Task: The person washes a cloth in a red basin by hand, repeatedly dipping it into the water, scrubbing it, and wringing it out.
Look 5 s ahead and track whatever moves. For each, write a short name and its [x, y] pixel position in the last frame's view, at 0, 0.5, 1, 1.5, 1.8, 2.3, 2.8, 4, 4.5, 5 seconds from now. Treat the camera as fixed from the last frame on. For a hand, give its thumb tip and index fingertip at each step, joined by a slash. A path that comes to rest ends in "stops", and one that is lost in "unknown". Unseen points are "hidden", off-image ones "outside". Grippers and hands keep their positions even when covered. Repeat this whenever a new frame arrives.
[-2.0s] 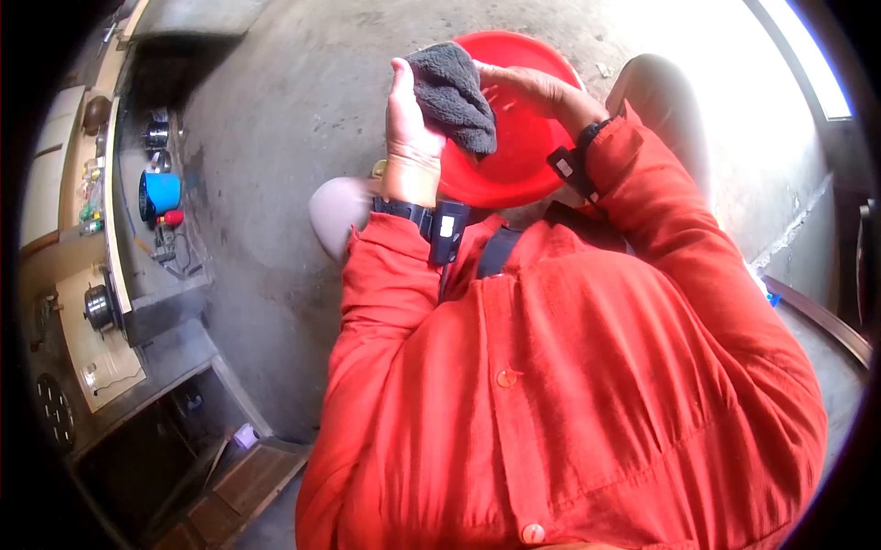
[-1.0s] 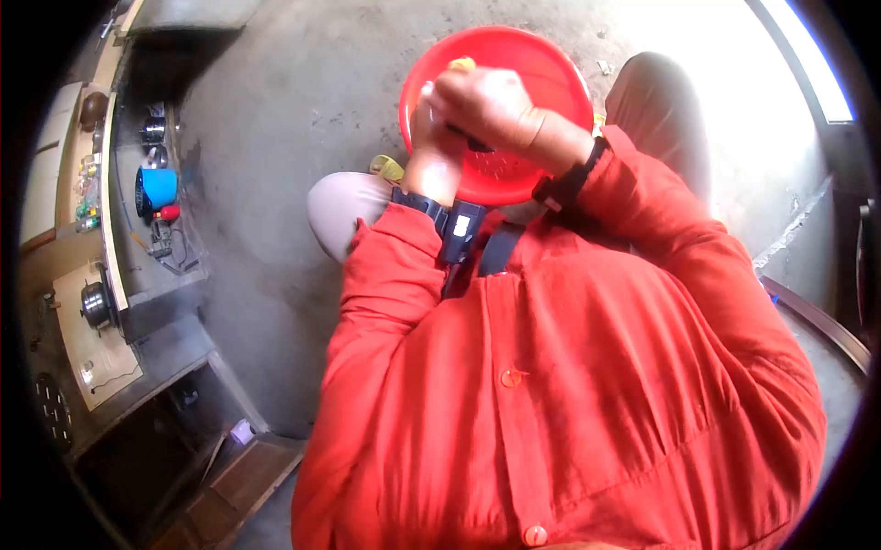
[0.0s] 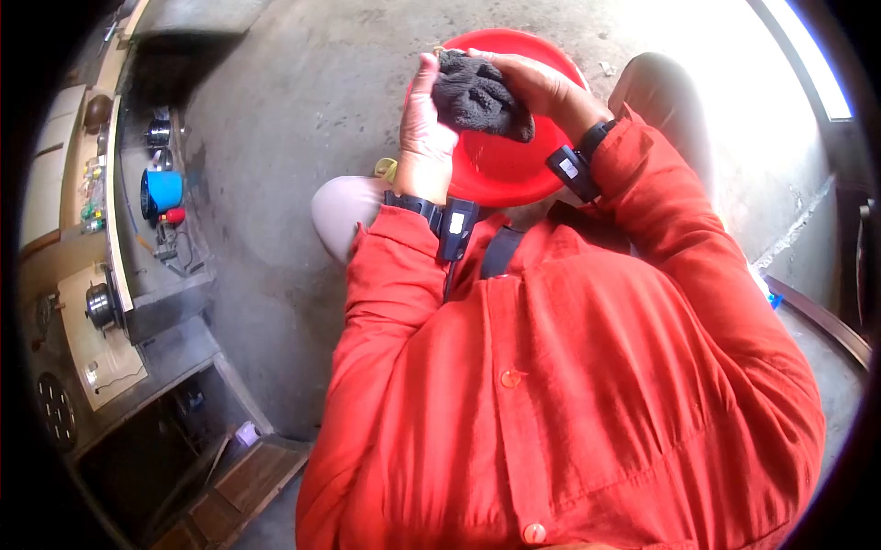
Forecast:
dark grey and yellow cloth: [478, 95] [470, 88] [489, 137] [502, 116] [499, 81] [505, 88] [488, 142] [447, 82] [494, 126] [490, 112]
left hand: [429, 58]/[450, 53] [415, 72]/[428, 63] [453, 89]/[475, 81] [477, 72]/[492, 77] [483, 74]/[468, 62] [420, 81]/[444, 75] [470, 90]/[484, 96] [431, 88]/[458, 84] [458, 87]/[482, 79] [455, 67]/[483, 68]
right hand: [478, 46]/[454, 71] [492, 43]/[486, 48] [447, 91]/[457, 84] [481, 42]/[487, 53] [502, 51]/[491, 33] [431, 112]/[431, 99] [451, 83]/[459, 78] [437, 119]/[448, 109] [459, 68]/[473, 69] [481, 55]/[484, 60]

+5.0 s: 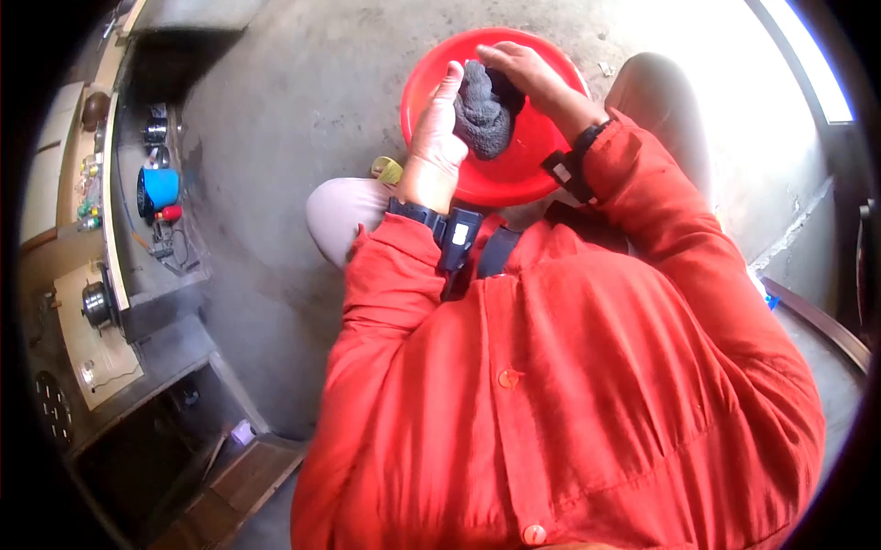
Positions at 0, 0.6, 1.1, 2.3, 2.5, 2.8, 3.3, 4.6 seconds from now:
dark grey and yellow cloth: [485, 110] [458, 98] [443, 82] [448, 74] [465, 71] [473, 70] [438, 113] hidden
left hand: [450, 64]/[478, 65] [410, 75]/[440, 64] [427, 86]/[450, 73] [401, 75]/[413, 73] [393, 81]/[412, 83] [409, 75]/[465, 73] [390, 86]/[441, 71] [405, 81]/[442, 70]
right hand: [476, 52]/[479, 57] [453, 79]/[447, 59] [427, 105]/[435, 99] [483, 35]/[474, 35] [490, 21]/[478, 27] [475, 32]/[456, 42] [418, 93]/[418, 76] [415, 111]/[424, 99]

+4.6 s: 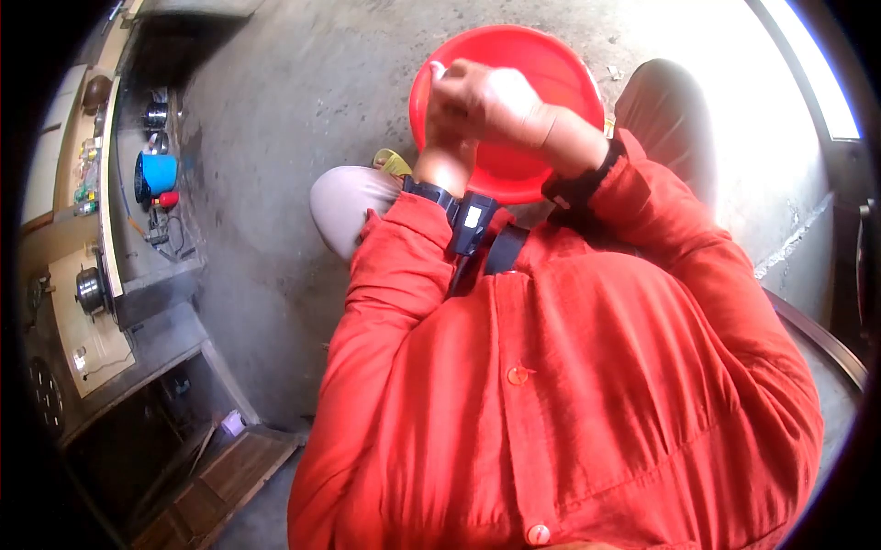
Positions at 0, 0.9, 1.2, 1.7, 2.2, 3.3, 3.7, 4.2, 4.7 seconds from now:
dark grey and yellow cloth: hidden [473, 96] [466, 76] [503, 84] [483, 135] [503, 92] [481, 86] [514, 82] [533, 100]
left hand: [429, 71]/[467, 63] [451, 78]/[473, 69] [433, 69]/[463, 55] [436, 75]/[474, 69] [432, 75]/[457, 82] [477, 116]/[474, 94] [457, 81]/[487, 72] [476, 79]/[482, 72] [499, 75]/[492, 66]
right hand: [441, 102]/[449, 91] [470, 79]/[479, 77] [489, 55]/[483, 56] [455, 138]/[459, 121] [460, 92]/[473, 92] [447, 142]/[450, 127] [439, 129]/[455, 119] [512, 26]/[512, 42] [519, 39]/[510, 54]

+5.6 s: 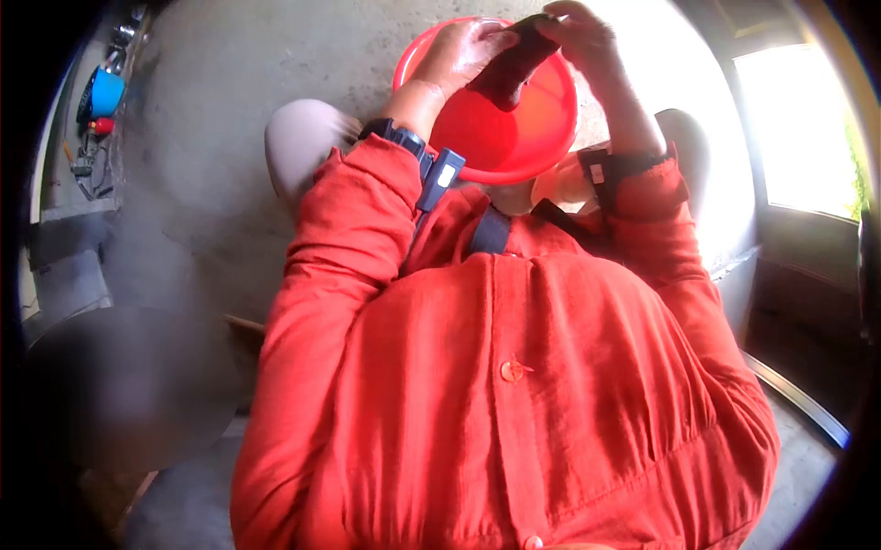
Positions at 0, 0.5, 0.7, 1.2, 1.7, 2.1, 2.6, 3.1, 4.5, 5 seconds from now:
dark grey and yellow cloth: [513, 63] [505, 51] [481, 83] [439, 102] [445, 118] [449, 129] [481, 94] [531, 35] [456, 60] [480, 31]
left hand: [514, 40]/[512, 34] [469, 65]/[465, 48] [464, 62]/[457, 54] [446, 22]/[434, 22] [418, 36]/[408, 38] [427, 35]/[417, 40] [477, 78]/[476, 59] [520, 68]/[526, 71] [438, 31]/[450, 37] [404, 28]/[450, 24]
right hand: [546, 22]/[547, 18] [579, 8]/[574, 5] [541, 89]/[531, 82] [488, 135]/[484, 137] [476, 144]/[474, 145] [481, 143]/[478, 146] [515, 70]/[502, 68] outside [488, 38]/[476, 48] [421, 46]/[428, 29]

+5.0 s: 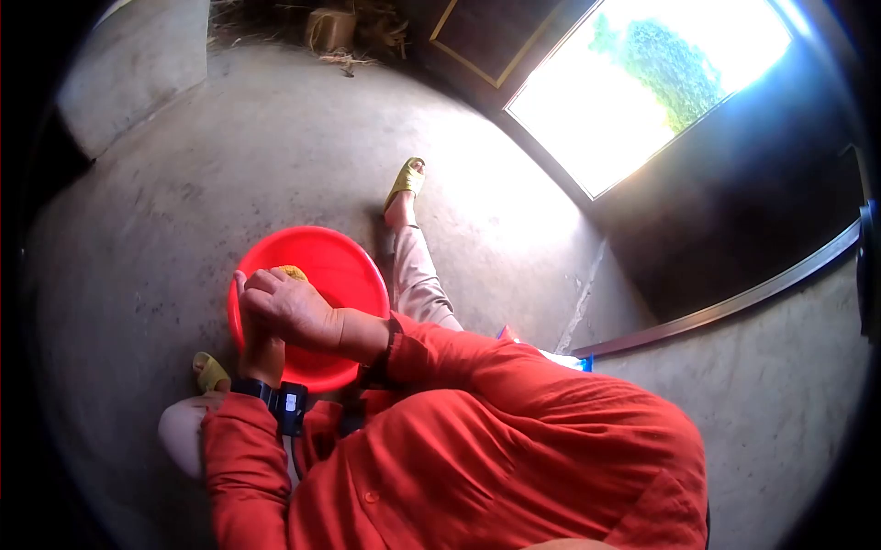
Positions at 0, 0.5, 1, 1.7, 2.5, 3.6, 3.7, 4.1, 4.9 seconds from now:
dark grey and yellow cloth: [289, 275] [293, 284] [291, 286] [273, 308] [278, 299] [288, 286] [296, 288] [281, 290] [281, 301]
left hand: [236, 287]/[266, 272] [254, 271]/[266, 270] [241, 284]/[264, 268] [243, 275]/[265, 262] [239, 274]/[254, 267] [238, 287]/[261, 272] [240, 288]/[263, 276] [246, 265]/[262, 266] [251, 263]/[271, 265]
right hand: [256, 315]/[255, 300] [303, 242]/[303, 253] [239, 341]/[241, 323] [247, 295]/[255, 286] [267, 275]/[273, 273] [232, 335]/[234, 318] [232, 324]/[240, 308] [285, 253]/[290, 253] [282, 268]/[287, 269]

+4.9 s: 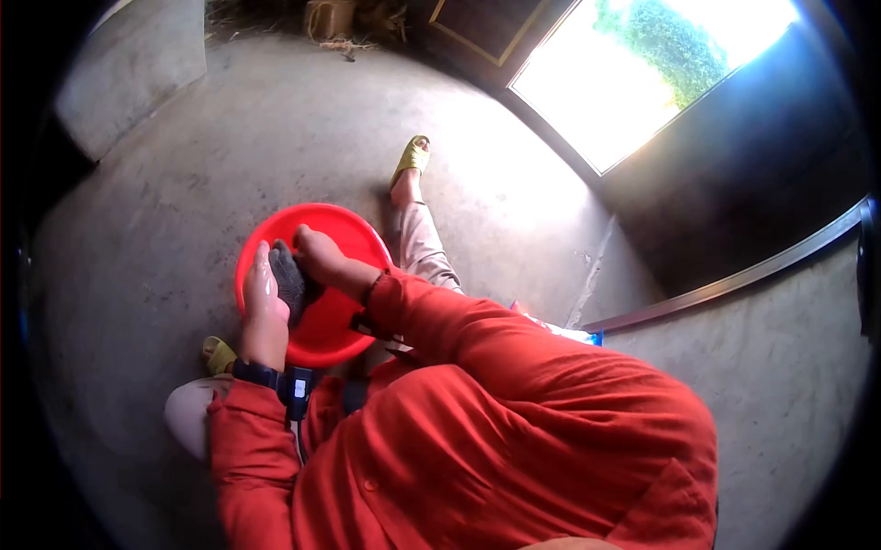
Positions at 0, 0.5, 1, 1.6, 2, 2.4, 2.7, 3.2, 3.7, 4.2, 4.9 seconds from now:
dark grey and yellow cloth: [289, 279] [303, 275] [277, 289] [297, 262] [254, 297] [287, 270] [296, 256] [288, 292] [292, 261] [286, 279] [265, 307]
left hand: [258, 241]/[278, 243] [263, 242]/[264, 239] [258, 252]/[278, 243] [264, 251]/[275, 247] [248, 264]/[274, 250] [254, 251]/[269, 244] [258, 247]/[278, 252] [257, 270]/[278, 261] [265, 249]/[272, 245] [259, 274]/[276, 259] [249, 277]/[260, 261]
right hand: [289, 246]/[294, 247] [281, 252]/[292, 246] [253, 267]/[257, 254] [299, 235]/[301, 240] [257, 314]/[258, 289] [286, 240]/[291, 238] [288, 222]/[287, 229] [254, 252]/[263, 253] [288, 240]/[284, 233] [272, 250]/[280, 246] [253, 306]/[262, 296]

